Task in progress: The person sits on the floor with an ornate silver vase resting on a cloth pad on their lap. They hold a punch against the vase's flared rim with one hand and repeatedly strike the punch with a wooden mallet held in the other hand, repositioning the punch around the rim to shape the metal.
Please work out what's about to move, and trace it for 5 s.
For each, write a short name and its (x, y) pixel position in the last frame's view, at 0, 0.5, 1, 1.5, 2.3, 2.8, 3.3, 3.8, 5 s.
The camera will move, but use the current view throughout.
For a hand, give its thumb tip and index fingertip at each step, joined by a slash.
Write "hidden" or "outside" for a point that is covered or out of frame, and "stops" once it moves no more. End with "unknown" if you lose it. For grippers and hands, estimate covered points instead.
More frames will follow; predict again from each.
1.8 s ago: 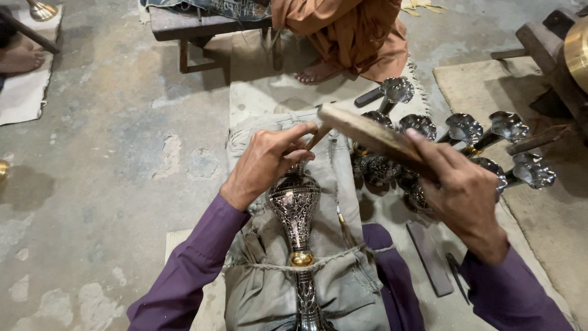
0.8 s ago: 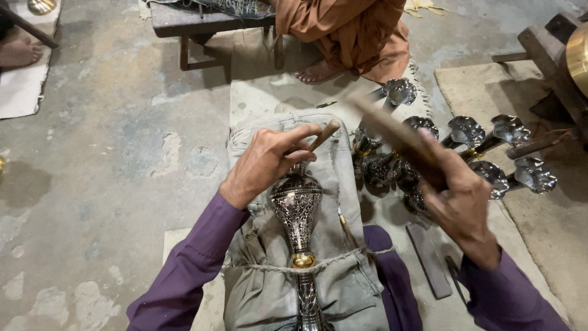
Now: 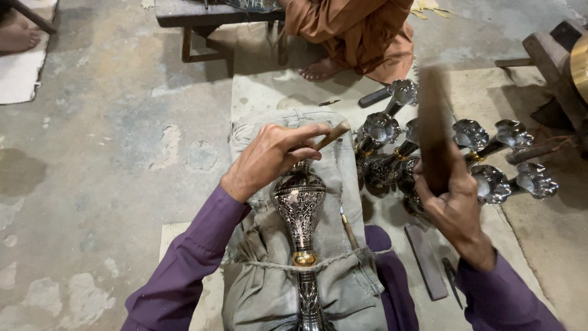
flat wooden mallet stick: (435, 133) (423, 146) (391, 143) (400, 129) (431, 109) (434, 102) (434, 129) (390, 143) (364, 98)
slender metal punch: (327, 140) (329, 140) (318, 136) (318, 136) (319, 137) (321, 138) (323, 138) (309, 137) (309, 137)
left hand: (319, 156)/(330, 127) (322, 157)/(332, 127) (311, 154)/(316, 125) (311, 154)/(315, 123) (312, 155)/(319, 124) (313, 154)/(320, 126) (314, 155)/(324, 127) (306, 153)/(308, 122) (306, 153)/(307, 121)
right hand: (423, 171)/(438, 133) (424, 175)/(427, 142) (421, 168)/(410, 135) (431, 151)/(433, 113) (430, 142)/(441, 101) (431, 147)/(444, 105) (433, 154)/(437, 118) (432, 167)/(407, 126) (403, 115)/(396, 77)

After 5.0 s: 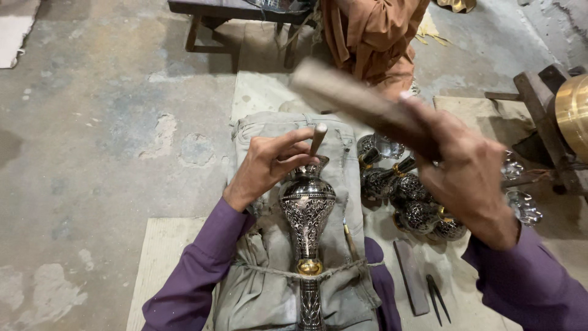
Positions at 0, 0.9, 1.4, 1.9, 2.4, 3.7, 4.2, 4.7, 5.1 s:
flat wooden mallet stick: (377, 112) (366, 130) (372, 130) (379, 146) (364, 106) (377, 84) (373, 111) (391, 136) (363, 97)
slender metal punch: (316, 143) (317, 146) (318, 145) (302, 143) (299, 143) (302, 143) (303, 145) (292, 143) (291, 142)
left hand: (311, 159)/(317, 127) (311, 159)/(319, 129) (312, 160)/(320, 129) (304, 160)/(300, 127) (301, 159)/(299, 128) (300, 157)/(302, 126) (302, 160)/(304, 130) (296, 159)/(289, 129) (296, 158)/(288, 128)
right hand: (412, 133)/(412, 96) (409, 145)/(390, 115) (416, 149)/(397, 114) (400, 165)/(379, 129) (412, 125)/(399, 85) (416, 133)/(414, 84) (419, 141)/(406, 102) (415, 147)/(388, 123) (408, 131)/(392, 77)

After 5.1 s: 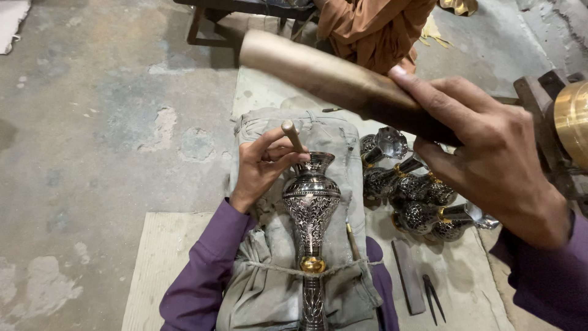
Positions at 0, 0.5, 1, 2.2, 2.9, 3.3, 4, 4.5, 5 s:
flat wooden mallet stick: (372, 96) (371, 93) (375, 97) (408, 94) (402, 120) (395, 141) (400, 145) (403, 149) (422, 156)
slender metal punch: (294, 139) (295, 140) (296, 140) (301, 144) (314, 143) (316, 144) (324, 144) (334, 145) (342, 145)
left hand: (298, 155)/(292, 125) (299, 156)/(295, 127) (298, 156)/(296, 127) (299, 157)/(303, 129) (307, 158)/(315, 127) (310, 159)/(319, 130) (316, 158)/(327, 130) (325, 159)/(339, 126) (331, 163)/(349, 131)
right hand: (415, 131)/(402, 75) (413, 135)/(406, 77) (418, 136)/(411, 85) (431, 143)/(438, 100) (445, 143)/(448, 99) (428, 155)/(420, 126) (435, 165)/(428, 135) (436, 171)/(437, 143) (447, 181)/(452, 145)

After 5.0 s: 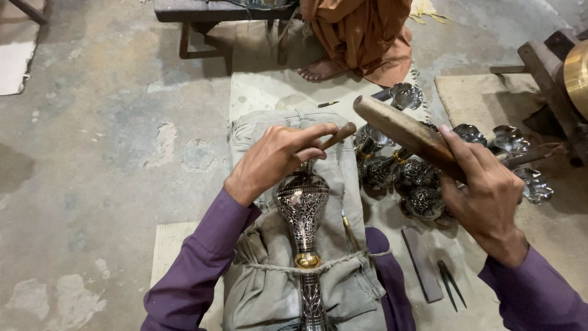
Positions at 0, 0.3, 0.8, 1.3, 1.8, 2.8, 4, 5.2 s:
flat wooden mallet stick: (418, 141) (413, 145) (421, 200) (303, 323) (323, 285) (431, 230) (385, 191) (414, 127)
slender metal punch: (333, 140) (332, 141) (248, 170) hidden hidden (258, 138) (320, 139) (320, 136)
left hand: (323, 158)/(337, 125) (325, 157)/(338, 124) (256, 186)/(243, 159) (278, 324)/(287, 315) (289, 321)/(290, 318) (255, 138)/(265, 137) (309, 154)/(322, 124) (312, 153)/(320, 123)
right hand: (447, 163)/(446, 125) (437, 160)/(443, 133) (419, 244)/(420, 221) (345, 319)/(339, 304) (345, 319)/(340, 283) (369, 282)/(379, 272) (379, 234)/(395, 202) (426, 166)/(431, 128)

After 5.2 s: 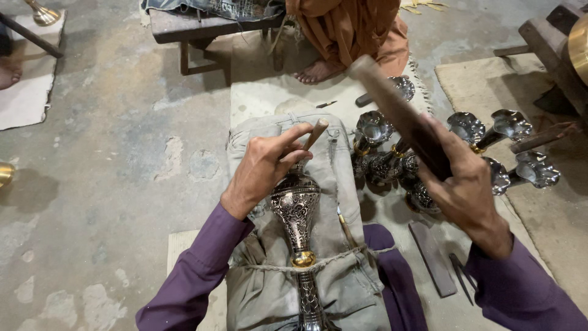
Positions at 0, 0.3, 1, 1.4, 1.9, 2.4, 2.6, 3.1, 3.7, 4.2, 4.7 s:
flat wooden mallet stick: (406, 120) (393, 140) (389, 142) (415, 123) (387, 145) (395, 131) (393, 131) (391, 127) (414, 137) (389, 136) (381, 151)
right hand: (422, 157)/(422, 119) (420, 161)/(419, 123) (418, 164)/(418, 123) (420, 166)/(420, 121) (417, 175)/(402, 135) (425, 156)/(416, 115) (423, 157)/(415, 117) (420, 157)/(416, 115) (417, 152)/(423, 106) (425, 151)/(422, 115) (414, 176)/(390, 134)

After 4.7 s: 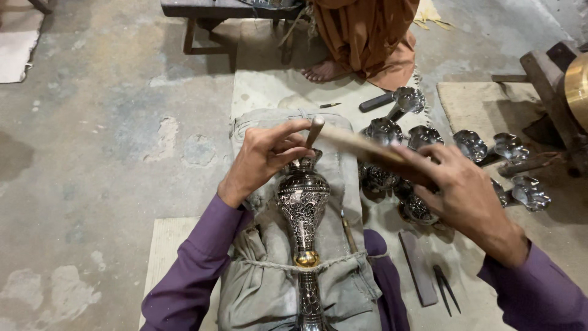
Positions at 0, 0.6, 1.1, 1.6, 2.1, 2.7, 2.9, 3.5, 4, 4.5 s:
flat wooden mallet stick: (386, 158) (398, 128) (396, 123) (403, 117) (419, 118) (395, 134) (388, 131) (392, 107) (389, 122) (393, 121)
right hand: (415, 186)/(398, 143) (432, 150)/(425, 111) (432, 150)/(428, 111) (433, 144)/(433, 107) (434, 152)/(434, 106) (431, 165)/(418, 125) (424, 151)/(411, 120) (431, 138)/(421, 90) (429, 142)/(414, 106) (426, 141)/(420, 104)

